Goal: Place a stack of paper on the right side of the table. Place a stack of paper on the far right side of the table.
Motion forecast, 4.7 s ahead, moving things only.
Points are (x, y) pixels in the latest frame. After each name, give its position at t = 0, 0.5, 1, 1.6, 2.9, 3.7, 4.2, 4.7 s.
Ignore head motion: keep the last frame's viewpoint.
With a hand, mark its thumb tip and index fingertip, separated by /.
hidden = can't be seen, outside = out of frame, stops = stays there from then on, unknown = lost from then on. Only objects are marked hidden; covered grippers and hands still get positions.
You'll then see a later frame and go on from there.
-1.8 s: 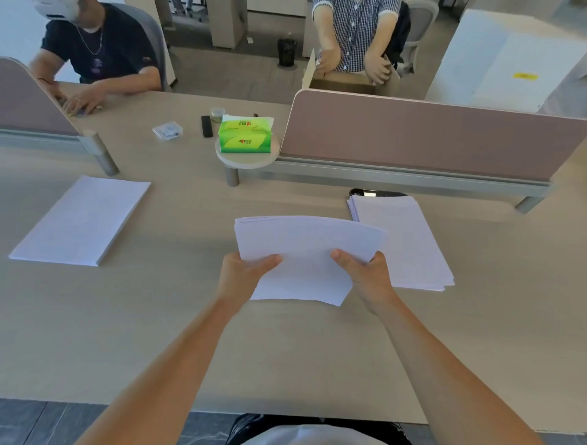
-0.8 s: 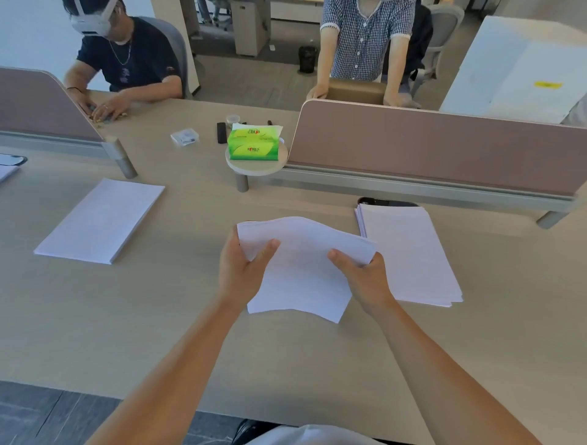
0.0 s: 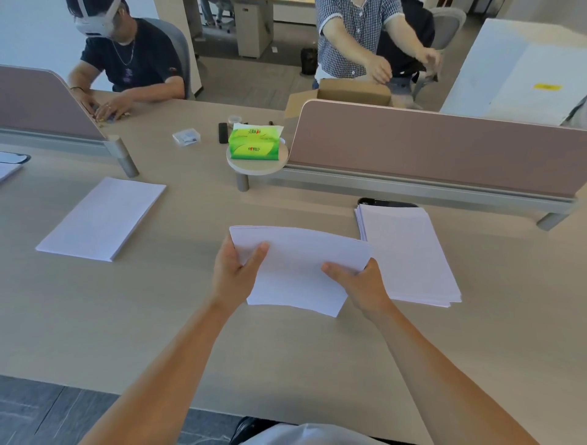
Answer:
stack of white paper: (299, 268) (301, 249) (292, 233) (217, 250) (212, 229) (205, 229) stops
thick uneven pile of white paper: (409, 253) (409, 253) (409, 253) (409, 253) (409, 253) (409, 253) (391, 258) (340, 266)
left hand: (265, 242)/(260, 233) (259, 228)/(251, 216) (257, 217)/(258, 232) (180, 224)/(179, 235) (184, 208)/(169, 217) (333, 220)/(317, 236) (372, 237)/(369, 248) (317, 255)/(319, 264)
right hand: (321, 266)/(326, 255) (332, 231)/(335, 228) (313, 192)/(322, 190) (235, 224)/(231, 225) (238, 214)/(238, 217) (409, 237)/(417, 247) (426, 253)/(430, 266) (369, 262)/(383, 269)

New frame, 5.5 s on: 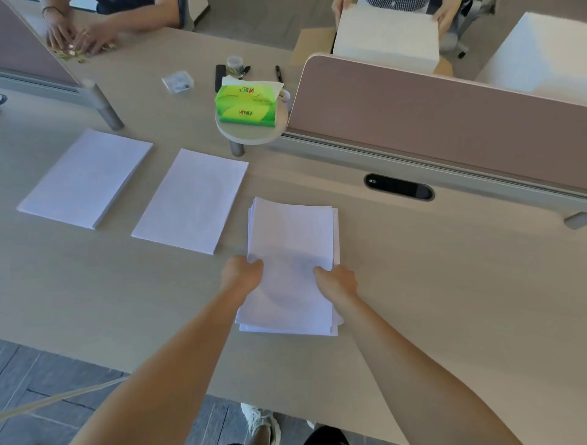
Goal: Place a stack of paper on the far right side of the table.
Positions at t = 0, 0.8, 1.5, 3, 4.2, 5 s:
stack of white paper: hidden (289, 262) (293, 235) (520, 255) (511, 233) (434, 230)
left hand: (256, 262)/(253, 270) (263, 261)/(249, 258) (267, 233)/(253, 231) (437, 246)/(435, 233) (439, 242)/(425, 228) (376, 220)/(377, 226)
right hand: (317, 269)/(325, 279) (309, 267)/(321, 268) (332, 253)/(326, 241) (488, 265)/(498, 253) (479, 245)/(483, 231) (434, 223)/(428, 232)

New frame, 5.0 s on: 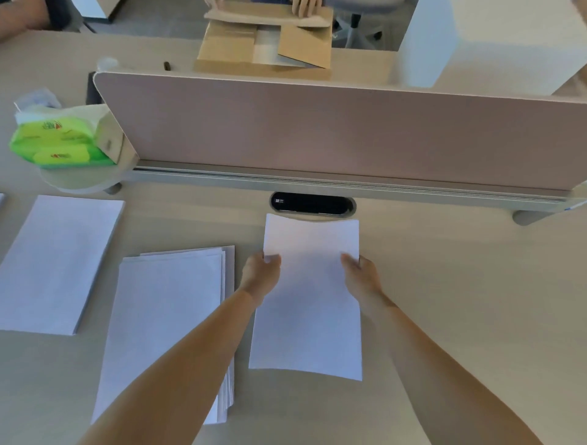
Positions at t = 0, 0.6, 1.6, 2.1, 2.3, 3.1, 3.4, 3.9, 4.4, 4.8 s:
thick uneven pile of white paper: (165, 326) (165, 326) (176, 334) (181, 332) (178, 334) (169, 333) stops
stack of white paper: (309, 294) (307, 283) (289, 301) stops
stack of white paper: hidden hidden hidden hidden hidden (137, 358) (145, 361) (103, 426) outside outside
left hand: (274, 258)/(276, 266) (277, 247)/(275, 255) (130, 326)/(116, 341) (124, 339)/(119, 340) (125, 343)/(126, 345) (119, 342)/(116, 335) (128, 339)/(140, 341) (109, 355)/(128, 362) (306, 382)/(311, 360) (466, 415)/(470, 400)
right hand: (345, 254)/(338, 265) (354, 262)/(361, 268) (197, 343)/(208, 353) (190, 346)/(199, 349) (189, 347)/(196, 356) (182, 347)/(203, 341) (185, 341)/(208, 334) (223, 335)/(207, 348) (447, 427)/(432, 425) outside

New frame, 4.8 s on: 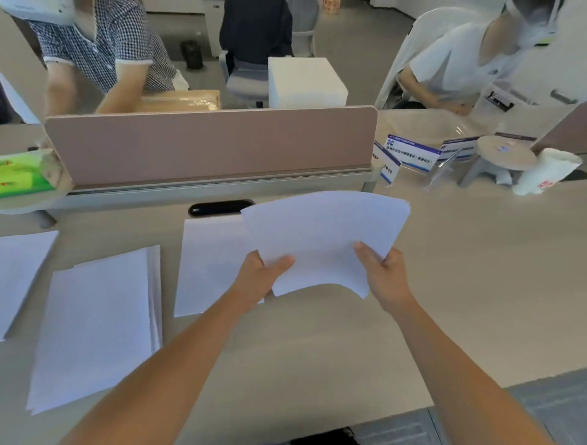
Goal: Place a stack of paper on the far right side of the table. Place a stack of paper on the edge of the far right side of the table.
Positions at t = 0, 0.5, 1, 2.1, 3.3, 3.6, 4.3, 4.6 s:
stack of white paper: (323, 242) (341, 263) (344, 267) (367, 244) (391, 247) (386, 235) stops
left hand: (292, 258)/(292, 250) (328, 268)/(314, 253) (329, 270)/(321, 255) (358, 218)/(354, 217) (353, 229)/(347, 239) (297, 243)/(299, 250) (47, 342)/(34, 347) (39, 344)/(48, 353)
right hand: (356, 246)/(352, 244) (373, 256)/(375, 251) (375, 262)/(378, 255) (396, 209)/(398, 215) (415, 218)/(418, 216) (349, 216)/(344, 219) (127, 307)/(132, 316) (123, 315)/(121, 320)

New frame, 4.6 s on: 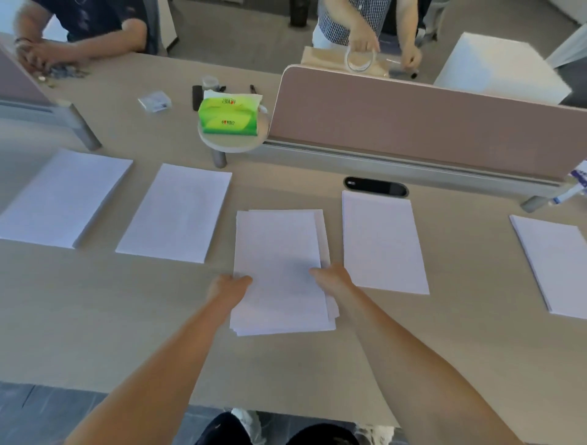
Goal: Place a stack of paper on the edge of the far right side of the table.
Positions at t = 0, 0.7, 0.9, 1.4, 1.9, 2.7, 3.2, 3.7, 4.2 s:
thick uneven pile of white paper: (283, 270) (283, 272) (284, 271) (285, 270) (318, 268) stops
stack of white paper: hidden hidden hidden hidden (271, 272) (580, 199) outside outside outside
left hand: (251, 279)/(248, 287) (247, 282)/(244, 281) (247, 280)/(247, 283) (250, 280)/(250, 285) (243, 276)/(242, 289) (549, 230)/(568, 221) (569, 250)/(583, 244) (579, 280)/(573, 273) outside
right hand: (315, 272)/(318, 277) (313, 275)/(330, 269) (314, 269)/(328, 266) (313, 267)/(322, 267) (296, 267)/(297, 268) (576, 225)/(562, 214) outside outside outside

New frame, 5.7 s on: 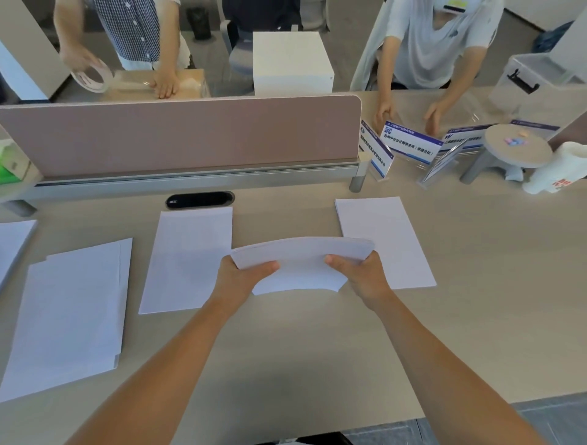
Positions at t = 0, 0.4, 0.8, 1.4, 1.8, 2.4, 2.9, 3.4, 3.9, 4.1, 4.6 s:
stack of white paper: (301, 263) (297, 265) (311, 259) (302, 272) (290, 303) (286, 311) (395, 263) outside outside (556, 197) (534, 196)
left hand: (280, 266)/(273, 251) (277, 265)/(270, 253) (268, 266)/(273, 263) (273, 278)/(268, 266) (262, 303)/(254, 288) (251, 297)/(249, 298) (343, 234)/(338, 243) (544, 171)/(537, 190) (536, 175)/(549, 178) (521, 199)/(524, 207) (507, 204)/(508, 195)
right hand: (324, 259)/(329, 247) (336, 245)/(338, 228) (255, 281)/(257, 233) (322, 275)/(323, 263) (320, 300)/(329, 283) (316, 308)/(321, 301) (447, 251)/(453, 246) outside outside (584, 194)/(584, 198) (551, 207)/(555, 211)

